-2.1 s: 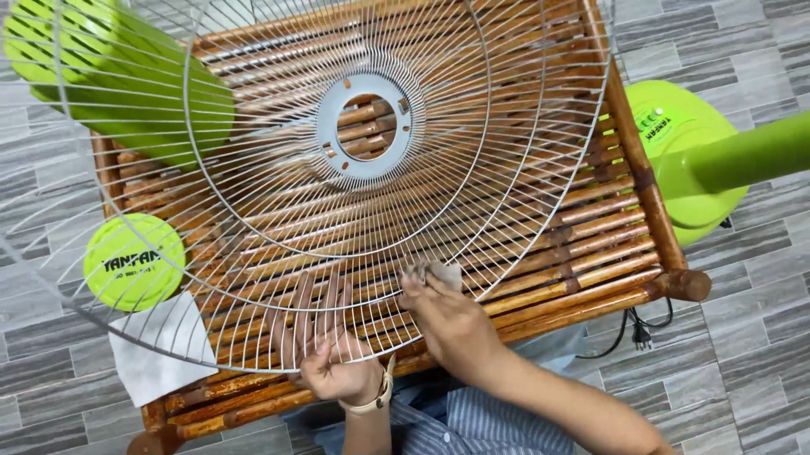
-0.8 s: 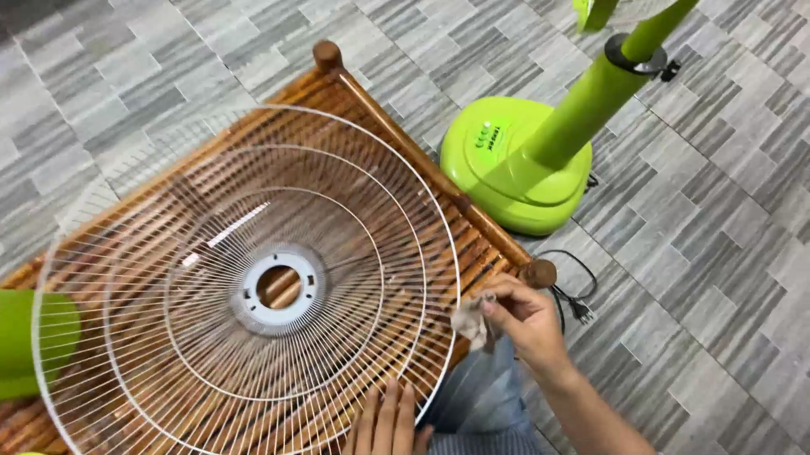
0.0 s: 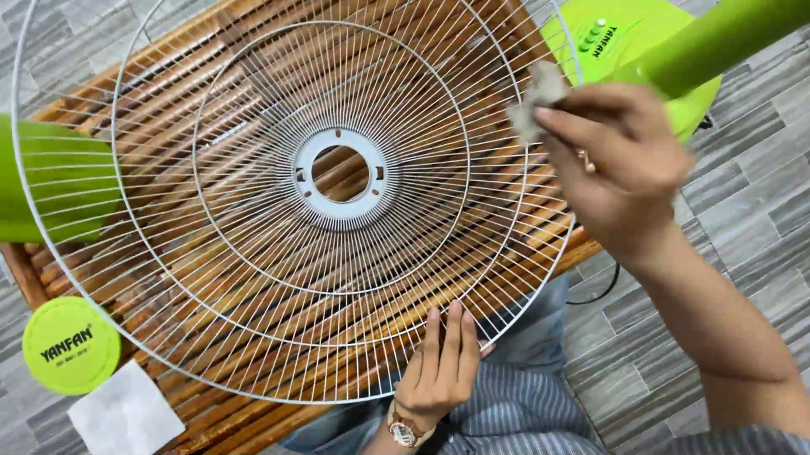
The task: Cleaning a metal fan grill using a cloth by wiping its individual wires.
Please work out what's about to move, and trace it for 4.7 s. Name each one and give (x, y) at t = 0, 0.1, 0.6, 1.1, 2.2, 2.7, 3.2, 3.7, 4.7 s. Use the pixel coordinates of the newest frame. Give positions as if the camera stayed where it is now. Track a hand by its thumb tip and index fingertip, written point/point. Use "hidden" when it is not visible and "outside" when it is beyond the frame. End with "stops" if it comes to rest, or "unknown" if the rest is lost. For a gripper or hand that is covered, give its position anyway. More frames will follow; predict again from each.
white wire fan grill: (334, 173) (334, 174) (345, 165) (353, 177) (370, 179) (366, 182) (368, 184) (367, 184) (373, 178)
crumpled grey cloth: (537, 99) (502, 104) (481, 237) (465, 268) (294, 297) (341, 320) (358, 284) (362, 320) (366, 310)
left hand: (470, 328)/(463, 312) (467, 324)/(462, 311) (460, 333)/(446, 318) outside/(269, 447) (337, 386)/(288, 338) (333, 389)/(281, 339) (343, 391)/(284, 339) (347, 392)/(285, 341) (355, 393)/(290, 339)
right hand: (547, 128)/(546, 112) (522, 127)/(507, 109) (471, 274)/(455, 258) (464, 271)/(436, 237) (313, 306)/(292, 308) (375, 328)/(353, 334) (401, 302)/(370, 309) (394, 321)/(383, 323) (397, 319)/(374, 325)

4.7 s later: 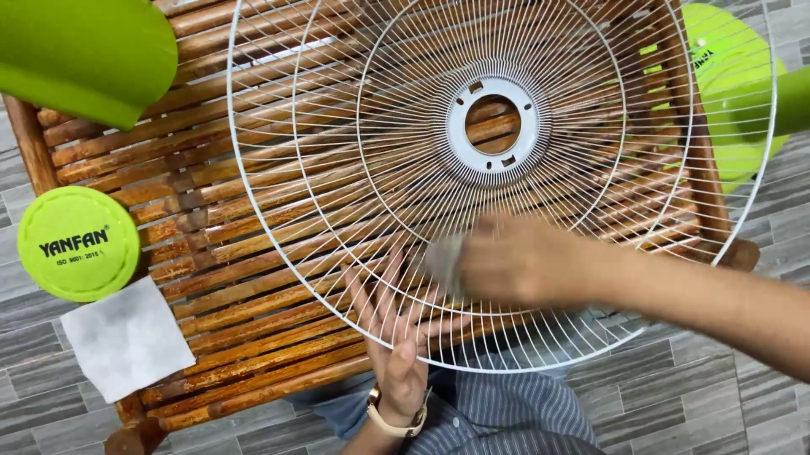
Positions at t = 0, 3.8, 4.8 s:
white wire fan grill: (494, 125) hidden (465, 146)
crumpled grey cloth: (443, 264) (706, 164) (612, 41)
right hand: (475, 280)/(452, 281) (697, 187)/(716, 171) (631, 93)/(622, 58)

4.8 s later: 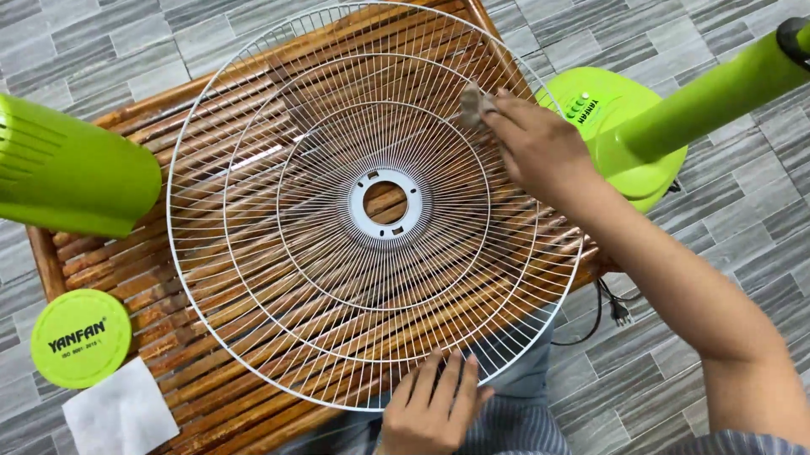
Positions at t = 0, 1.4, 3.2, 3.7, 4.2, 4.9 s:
white wire fan grill: (382, 203) (404, 219) (245, 180) (332, 182) (360, 183) (354, 183)
crumpled grey cloth: (475, 105) (738, 297) hidden (588, 248) (466, 310) (376, 387)
left hand: (490, 389)/(469, 363) (510, 387)/(481, 397) (80, 447)/(162, 418) (240, 379)/(286, 382) (284, 374)/(321, 358) (305, 377)/(308, 349)
right hand: (503, 139)/(487, 115) (807, 306)/(787, 297) unknown

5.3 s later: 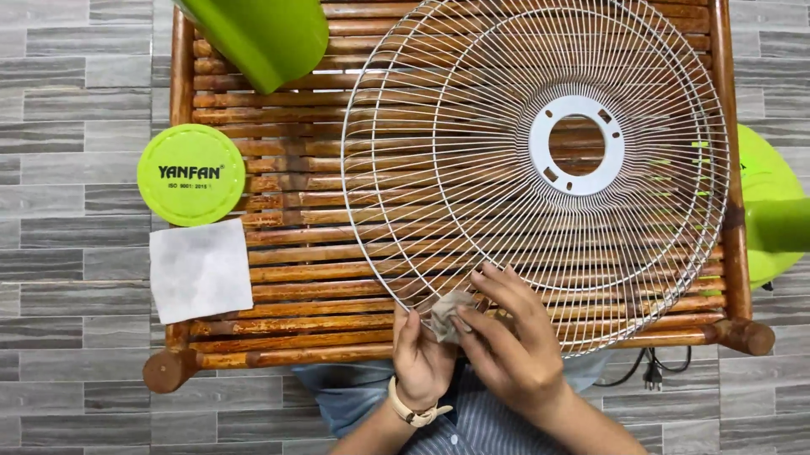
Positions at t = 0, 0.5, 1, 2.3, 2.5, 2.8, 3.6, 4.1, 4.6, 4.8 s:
white wire fan grill: (557, 155) (556, 156) (557, 155) (555, 157) (554, 158) (556, 159) (552, 160) (553, 158) (526, 171) (526, 176)
crumpled grey cloth: (448, 316) (439, 318) (461, 320) (548, 322) (546, 323) (547, 326) (544, 330) (539, 326) stops
left hand: (415, 316)/(419, 283) (423, 323)/(417, 280) (418, 321)/(416, 287) (443, 324)/(413, 279) (443, 320)/(421, 284) (444, 323)/(431, 296) (440, 326)/(429, 299) (441, 322)/(427, 289) (424, 327)/(406, 305) (423, 326)/(408, 298)
right hand: (454, 325)/(459, 311) (448, 313)/(457, 297) (485, 319)/(493, 302) (561, 318)/(572, 301) (559, 321)/(571, 304) (560, 323)/(571, 311) (556, 327)/(567, 315) (552, 323)/(560, 310) (543, 323)/(551, 308) (541, 322)/(549, 309)

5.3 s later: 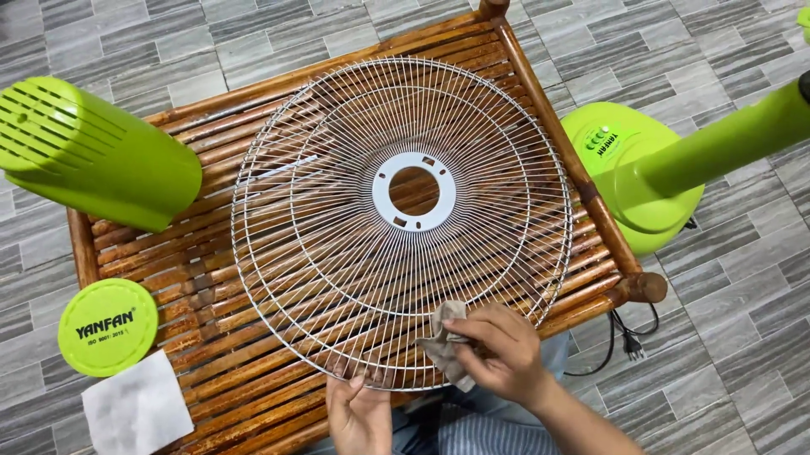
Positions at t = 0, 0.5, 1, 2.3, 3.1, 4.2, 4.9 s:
white wire fan grill: (408, 209) (407, 208) (404, 208) (383, 237) (378, 240) (381, 237) (380, 259)
crumpled grey cloth: (445, 343) (446, 347) (567, 277) (428, 284) (476, 281) (408, 256) (420, 335)
left hand: (361, 384)/(343, 365) (362, 375)/(345, 358) (358, 389)/(339, 357) (410, 316)/(363, 273) (399, 317)/(358, 273) (406, 323)/(366, 276) (362, 334)/(343, 292)
right hand: (455, 340)/(452, 324) (455, 346)/(451, 331) (575, 288)/(605, 257) (436, 286)/(413, 263) (424, 341)/(424, 266) (416, 325)/(411, 249) (454, 381)/(439, 365)

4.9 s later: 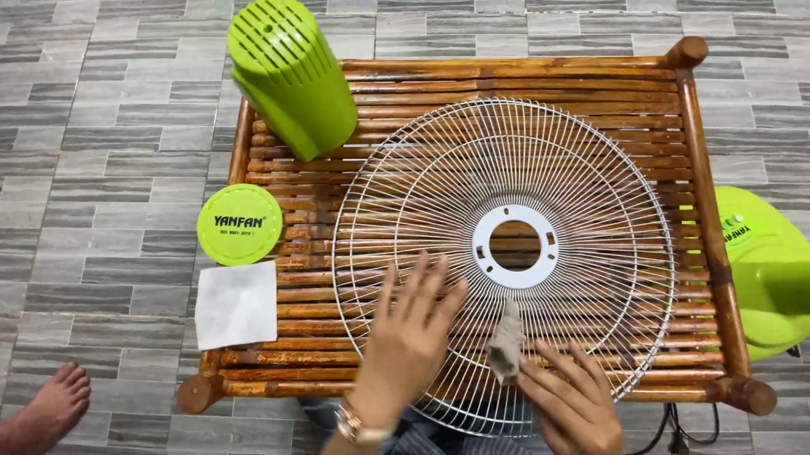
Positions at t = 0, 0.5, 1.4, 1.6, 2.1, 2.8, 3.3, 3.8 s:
white wire fan grill: (509, 255) (509, 255) (509, 255) (513, 253) (517, 245) (519, 245) (514, 246) (581, 248)
crumpled grey cloth: (506, 344) (556, 434) (583, 371) (638, 368) (575, 270) (531, 346) (687, 427) (705, 446)
left hand: (457, 319)/(465, 274) (545, 421)/(557, 413) (527, 383)/(521, 349) (526, 367)/(512, 310) (531, 362)/(497, 300) (523, 367)/(492, 297) (557, 422)/(588, 408) (529, 418)/(568, 395)
right hand: (525, 401)/(519, 379) (577, 440)/(579, 429) (595, 394)/(602, 385) (631, 374)/(652, 367) (581, 313)/(576, 297) (543, 394)/(532, 373) (713, 402)/(711, 388) (735, 429)/(738, 414)

